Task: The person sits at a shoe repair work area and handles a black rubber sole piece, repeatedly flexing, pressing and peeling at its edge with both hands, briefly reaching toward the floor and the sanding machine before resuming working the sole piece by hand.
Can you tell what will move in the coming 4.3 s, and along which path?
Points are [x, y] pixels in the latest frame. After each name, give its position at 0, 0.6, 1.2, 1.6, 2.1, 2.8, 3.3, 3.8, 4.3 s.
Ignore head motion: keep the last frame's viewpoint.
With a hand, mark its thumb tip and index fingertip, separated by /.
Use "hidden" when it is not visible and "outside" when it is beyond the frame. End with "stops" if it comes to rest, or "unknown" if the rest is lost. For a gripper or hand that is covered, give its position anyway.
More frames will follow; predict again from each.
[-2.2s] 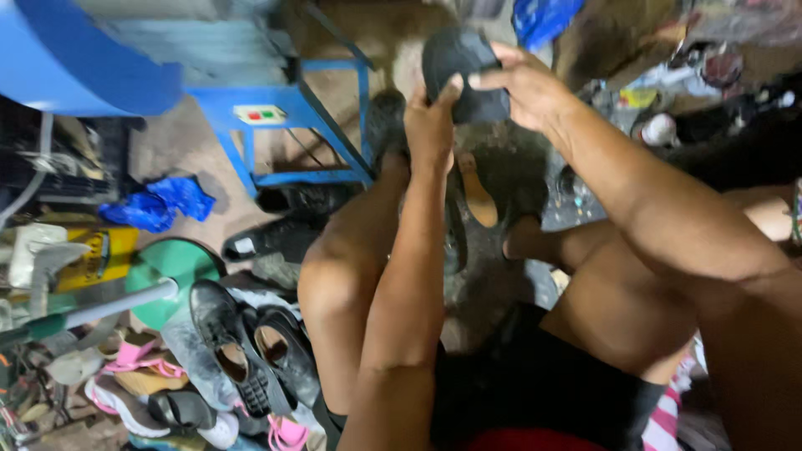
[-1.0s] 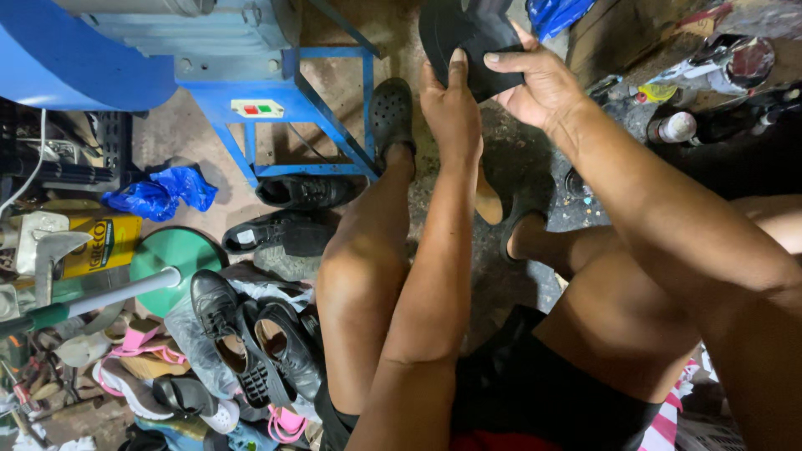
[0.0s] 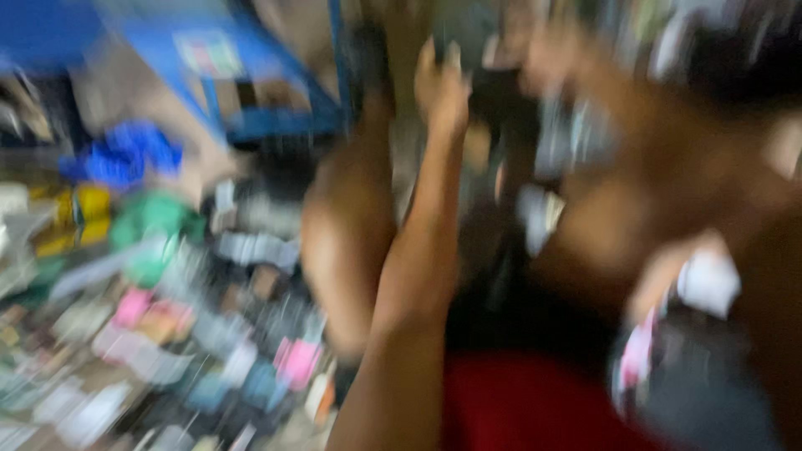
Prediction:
black rubber sole piece: [474, 44] [483, 8] outside outside outside outside outside outside outside
right hand: [480, 33]/[463, 5] [489, 16]/outside outside outside outside outside outside outside outside

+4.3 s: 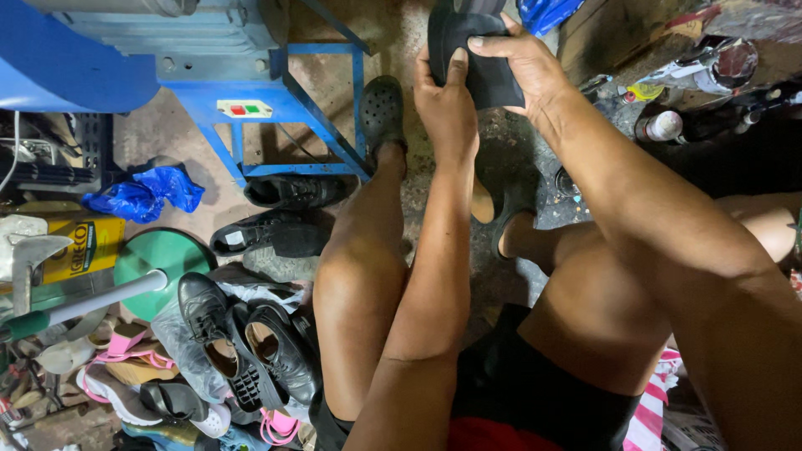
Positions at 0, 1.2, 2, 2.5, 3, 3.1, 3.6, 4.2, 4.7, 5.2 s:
black rubber sole piece: [475, 56] [467, 50] [524, 116] [467, 232] [487, 223] [493, 225] [539, 199] [536, 219] [508, 231] [543, 219]
green stand fan: [110, 296] [110, 296] [110, 296] [110, 296] [110, 296] [110, 296] [110, 296] outside [57, 317] [16, 337]
left hand: [459, 53]/[449, 38] [450, 47]/[442, 38] [347, 226]/[351, 203] unknown
right hand: [475, 45]/[476, 15] [470, 42]/[467, 15] [506, 122]/[485, 93] [477, 242]/[455, 203] [505, 240]/[476, 209] [511, 245]/[483, 222] [537, 198]/[516, 175] [542, 225]/[518, 195] [513, 239]/[486, 216] [543, 221]/[525, 195]

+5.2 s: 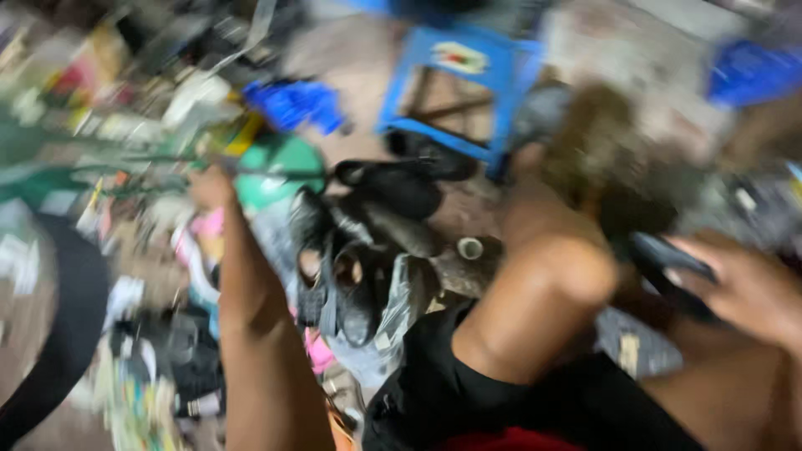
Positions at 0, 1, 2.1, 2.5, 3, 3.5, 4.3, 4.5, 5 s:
black rubber sole piece: [670, 273] [685, 261] [668, 165] [674, 99] [673, 74] [685, 84] [681, 81] [684, 87] [670, 105]
green stand fan: [175, 173] [139, 189] [253, 169] stops
left hand: [203, 141]/[173, 149] [214, 134]/[218, 145] [659, 137]/[658, 126] [660, 84]/[647, 65] [663, 63]/[651, 44] [677, 77]/[663, 55] [676, 72]/[662, 53] [676, 78]/[663, 59] [665, 105]/[658, 80]
right hand: [671, 275]/[660, 244] [675, 267]/[669, 237] [672, 168]/[671, 131] [682, 108]/[677, 66] [689, 77]/[693, 59] [696, 94]/[706, 50] [696, 83]/[703, 54] [698, 88]/[699, 52] [699, 85]/[690, 84]

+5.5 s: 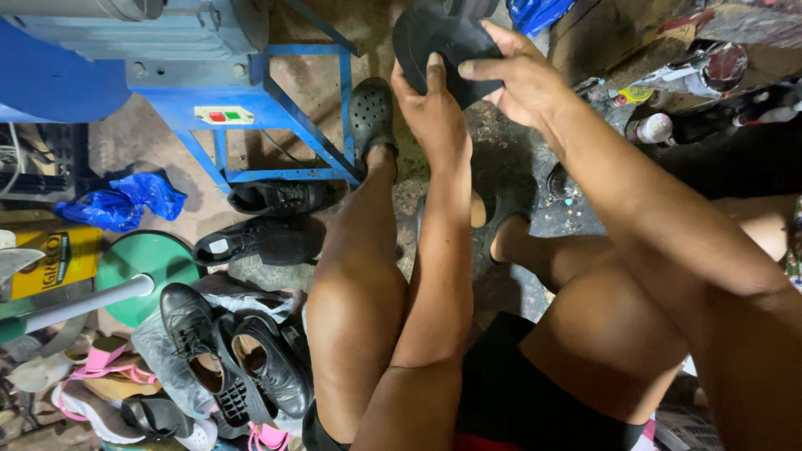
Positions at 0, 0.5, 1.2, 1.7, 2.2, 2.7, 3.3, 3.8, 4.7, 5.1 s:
black rubber sole piece: [446, 53] [437, 36] [458, 50] [414, 43] [414, 42] [426, 47] [410, 50] [417, 54] [416, 66] [406, 48]
left hand: [432, 58]/[412, 45] [416, 38]/[399, 24] [435, 54]/[418, 36] [418, 50]/[398, 42] [423, 45]/[408, 32] [435, 57]/[418, 41] [418, 61]/[405, 48] [425, 68]/[409, 55] [423, 75]/[414, 65] [425, 52]/[405, 39]
right hand: [467, 70]/[463, 27] [464, 47]/[457, 14] [481, 65]/[469, 14] [456, 51]/[456, 23] [460, 39]/[477, 22] [468, 50]/[483, 25] [450, 39]/[460, 22] [455, 46]/[471, 32] [458, 56]/[460, 39] [451, 54]/[448, 26]

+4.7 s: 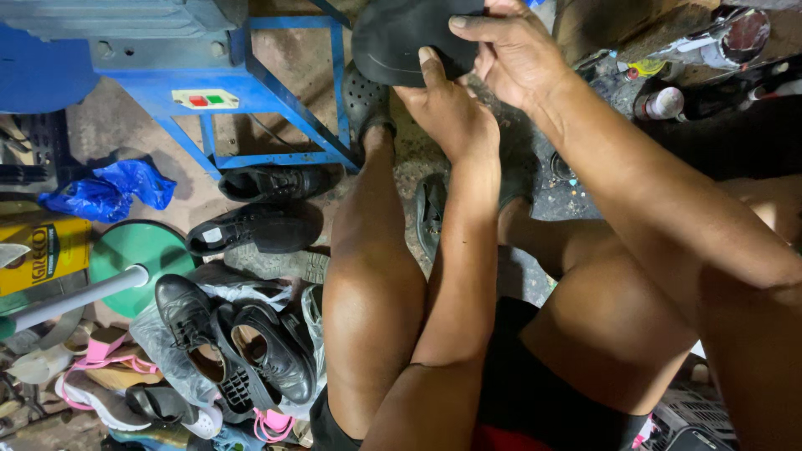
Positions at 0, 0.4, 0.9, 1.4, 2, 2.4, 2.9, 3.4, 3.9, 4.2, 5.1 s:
black rubber sole piece: [414, 40] [403, 20] [417, 12] [430, 22] [414, 11] [436, 25] [447, 32] [449, 30] [455, 46] [445, 36] [446, 52]
left hand: [421, 51]/[411, 39] [423, 25]/[401, 10] [424, 14]/[404, 2] [438, 28]/[416, 11] [420, 4]/outside [440, 26]/[426, 11] [441, 39]/[427, 15] [448, 29]/[430, 7] [443, 51]/[419, 22] [437, 38]/[423, 15] [438, 62]/[427, 42]
right hand: [460, 28]/[462, 9] [452, 26]/outside [456, 21]/outside [470, 32]/outside [450, 4]/outside [467, 29]/outside [466, 27]/outside [474, 18]/outside [470, 31]/outside [461, 16]/outside [476, 4]/outside

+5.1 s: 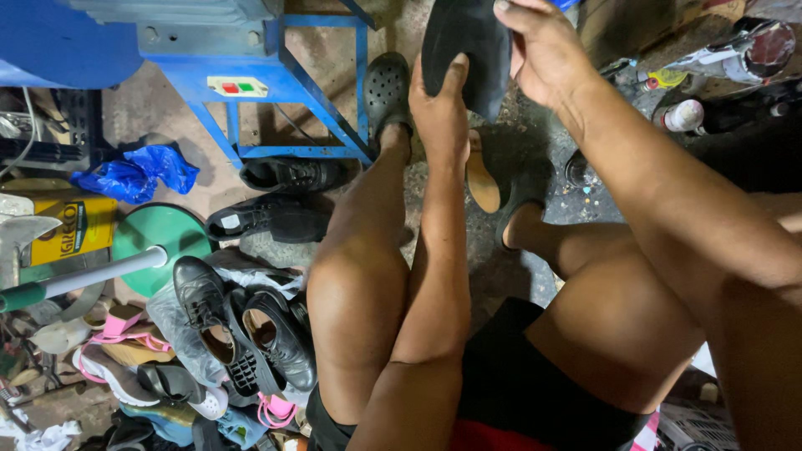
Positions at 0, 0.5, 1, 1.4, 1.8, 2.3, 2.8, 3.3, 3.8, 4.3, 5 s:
black rubber sole piece: [467, 53] [468, 41] [465, 37] [451, 10] [460, 22] [465, 40] [466, 29] [475, 45] [475, 40] [476, 53] [454, 38]
left hand: [459, 62]/[450, 43] [457, 45]/[448, 26] [455, 44]/[443, 28] [434, 2]/outside [444, 13]/outside [452, 35]/[443, 15] [452, 21]/outside [461, 45]/[454, 26] [461, 38]/[459, 18] [461, 57]/[455, 39] [457, 53]/[447, 44]
right hand: [500, 7]/[496, 3] [483, 21]/outside [496, 33]/[486, 8] [485, 11]/outside [493, 23]/outside [496, 48]/outside [485, 20]/outside [492, 44]/outside [484, 16]/outside [499, 21]/outside [484, 8]/outside

